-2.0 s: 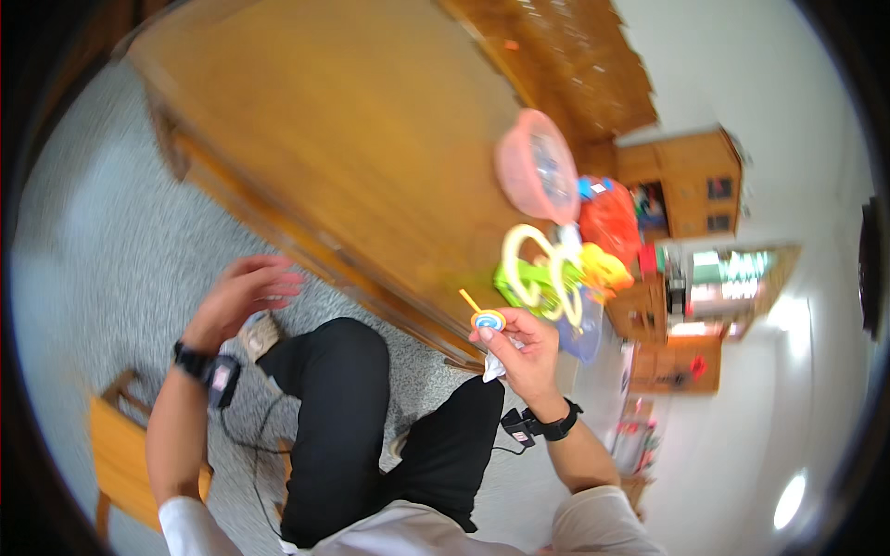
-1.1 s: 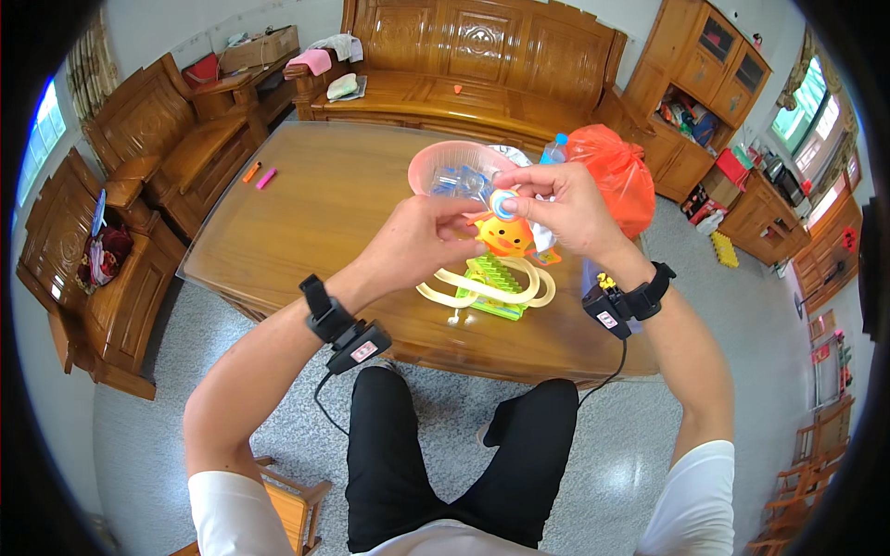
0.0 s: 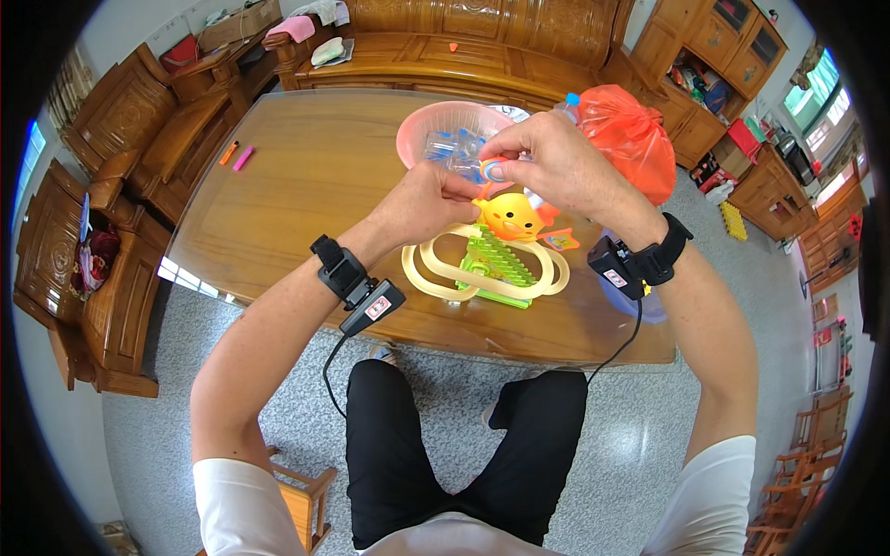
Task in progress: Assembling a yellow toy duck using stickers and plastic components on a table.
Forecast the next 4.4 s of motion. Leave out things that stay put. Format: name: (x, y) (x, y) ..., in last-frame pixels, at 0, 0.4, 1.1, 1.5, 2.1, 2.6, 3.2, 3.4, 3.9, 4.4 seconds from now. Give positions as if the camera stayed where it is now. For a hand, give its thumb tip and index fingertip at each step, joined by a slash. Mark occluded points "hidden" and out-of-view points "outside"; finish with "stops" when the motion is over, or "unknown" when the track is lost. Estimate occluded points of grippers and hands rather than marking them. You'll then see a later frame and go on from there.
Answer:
crumpled white tissue: hidden (532, 197) (541, 201) (644, 301) (649, 311) (651, 317) (538, 408) (519, 399) (515, 410) (518, 422)
tiny yellow toy duck: hidden hidden hidden hidden hidden (641, 285) (481, 393) (477, 397) (476, 412) (482, 416)
left hand: (474, 212)/(484, 198) (470, 215)/(485, 200) (472, 216)/(480, 202) (399, 224)/(393, 192) (470, 377)/(477, 362) (493, 383)/(501, 370) (464, 394)/(479, 380) (461, 400)/(478, 386) (453, 413)/(476, 398) (464, 413)/(484, 407)
right hand: (499, 169)/(487, 158) (500, 165)/(486, 153) (497, 174)/(490, 153) (647, 261)/(634, 266) (652, 272)/(648, 273) (638, 292)/(635, 284) (536, 379)/(527, 358) (510, 406)/(503, 382) (504, 420)/(505, 408) (515, 408)/(510, 396)

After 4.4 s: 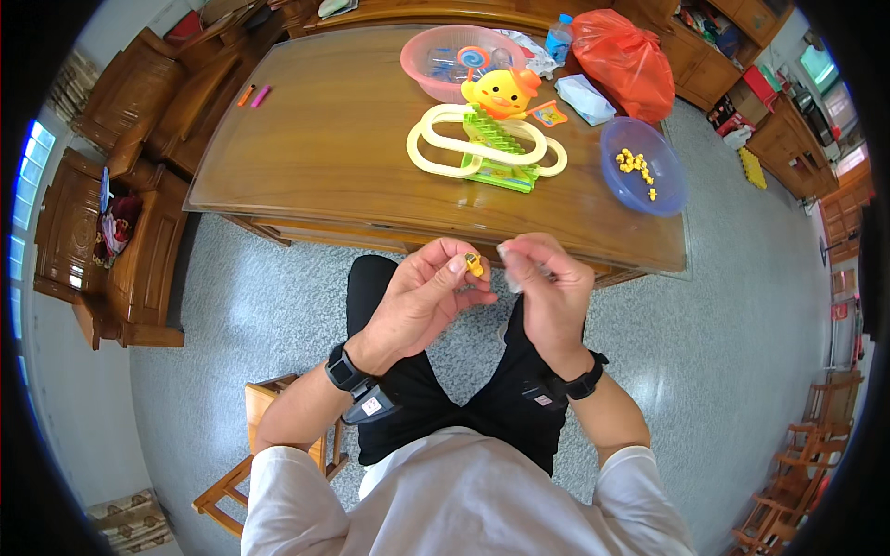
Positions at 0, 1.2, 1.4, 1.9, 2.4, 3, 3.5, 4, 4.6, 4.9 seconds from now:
crumpled white tissue: (512, 275) (484, 296) (495, 278) (502, 280) (484, 289) (483, 292) (501, 283) (498, 304) (499, 305) (498, 315)
tiny yellow toy duck: (474, 264) (463, 279) (465, 278) (467, 286) (469, 284) (471, 287) (478, 280) (481, 288) (482, 287) (480, 296)
left hand: (456, 258)/(476, 256) (458, 284)/(469, 266) (463, 290)/(471, 265) (467, 297)/(468, 278) (469, 295)/(479, 273) (473, 300)/(469, 265) (470, 289)/(479, 261) (477, 297)/(483, 280) (469, 298)/(482, 278) (468, 304)/(483, 287)
right hand: (507, 258)/(503, 247) (484, 280)/(474, 267) (495, 275)/(490, 260) (504, 276)/(501, 261) (479, 293)/(483, 276) (477, 292)/(484, 282) (504, 277)/(502, 263) (490, 293)/(490, 280) (504, 302)/(497, 293) (504, 306)/(495, 300)

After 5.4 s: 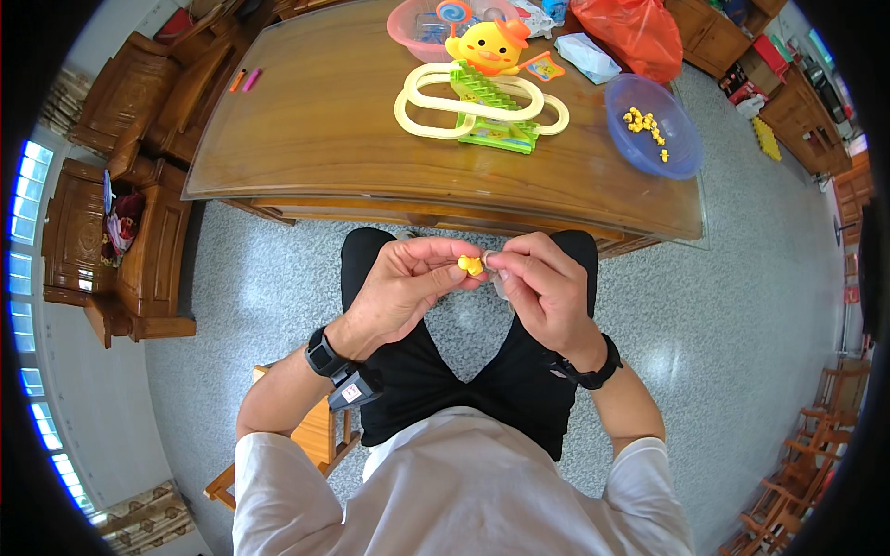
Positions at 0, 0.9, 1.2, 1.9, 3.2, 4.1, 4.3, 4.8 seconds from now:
crumpled white tissue: (495, 274) (484, 260) (490, 276) (492, 268) (525, 289) (692, 166) (688, 163) (681, 157)
tiny yellow toy duck: (470, 264) (472, 265) (471, 265) (474, 263) (425, 97) (455, 101) stops
left hand: (458, 269)/(476, 248) (455, 266)/(477, 247) (459, 264)/(483, 247) (462, 263)/(481, 252) (421, 108)/(423, 90) (399, 178)/(403, 158) (447, 224)/(454, 208) (453, 252)/(464, 233)
right hand: (503, 271)/(491, 255) (500, 278)/(484, 254) (496, 277)/(482, 260) (502, 276)/(487, 256) (529, 282)/(521, 273) (672, 165)/(681, 167) (663, 158)/(674, 151) (662, 147)/(664, 136)

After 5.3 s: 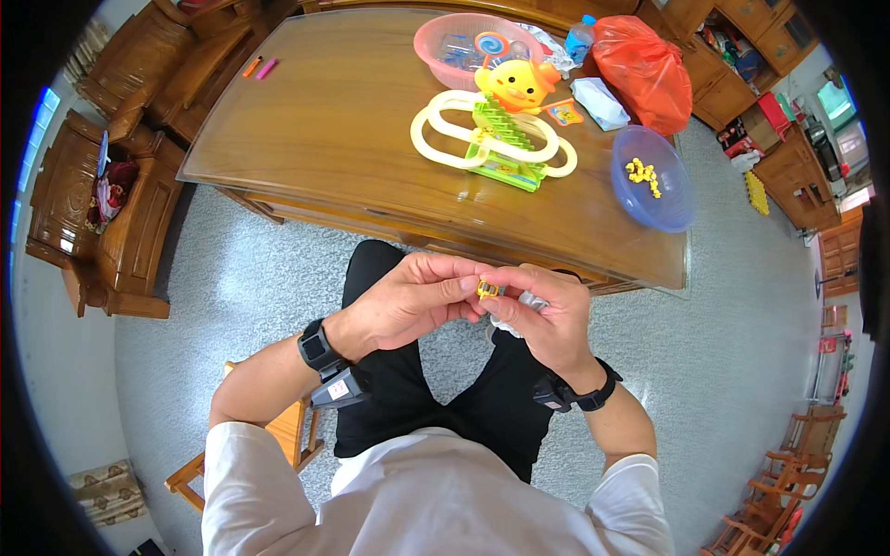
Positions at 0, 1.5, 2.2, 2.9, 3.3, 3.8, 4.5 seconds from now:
crumpled white tissue: (512, 317) (498, 284) (505, 295) (514, 287) (502, 309) (515, 320) (529, 311)
tiny yellow toy duck: (488, 291) (476, 289) (475, 301) (484, 290) (475, 302) (506, 300) (488, 294)
left hand: (466, 278)/(497, 271) (456, 286)/(477, 268) (467, 308)/(470, 273) (474, 301)/(482, 255) (470, 312)/(476, 262) (492, 307)/(505, 287) (479, 307)/(486, 274)
right hand: (488, 304)/(486, 273) (487, 303)/(482, 282) (499, 289)/(499, 280) (513, 284)/(513, 272) (481, 314)/(485, 300) (509, 305)/(511, 297) (523, 298)/(522, 289)

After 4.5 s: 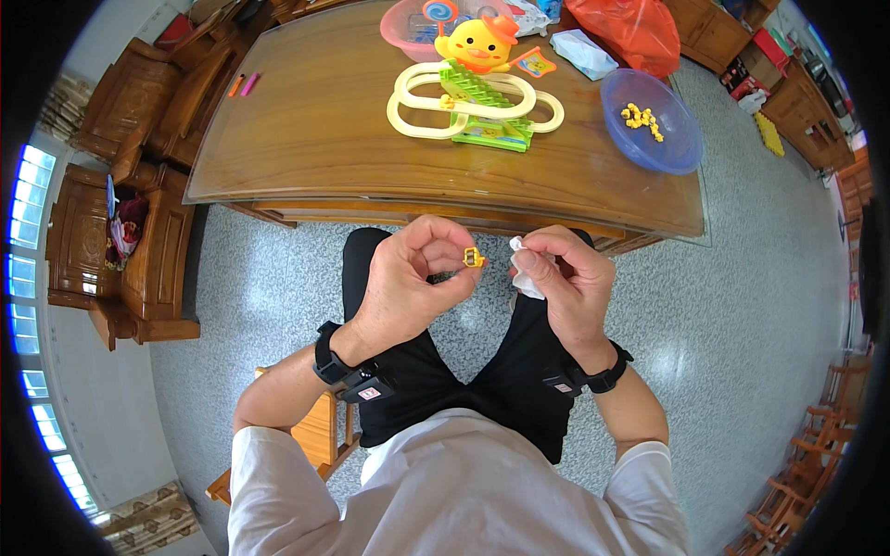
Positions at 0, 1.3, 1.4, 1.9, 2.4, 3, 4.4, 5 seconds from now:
crumpled white tissue: (524, 272) (509, 263) (521, 261) (520, 262) (526, 292) (537, 298) hidden (687, 159)
tiny yellow toy duck: (474, 259) (480, 279) (472, 270) (453, 245) (400, 95) (428, 102) (457, 110) (457, 110)
left hand: (472, 275)/(474, 240) (466, 277)/(484, 246) (461, 276)/(480, 247) (437, 243)/(459, 219) (394, 100)/(400, 85) (414, 106)/(425, 95) (401, 92)/(402, 107) (355, 132)/(363, 144)
right hand: (516, 259)/(514, 249) (511, 283)/(485, 261) (516, 281)/(490, 261) (514, 282)/(494, 263) (529, 292)/(518, 281) (538, 300)/(532, 288) unknown

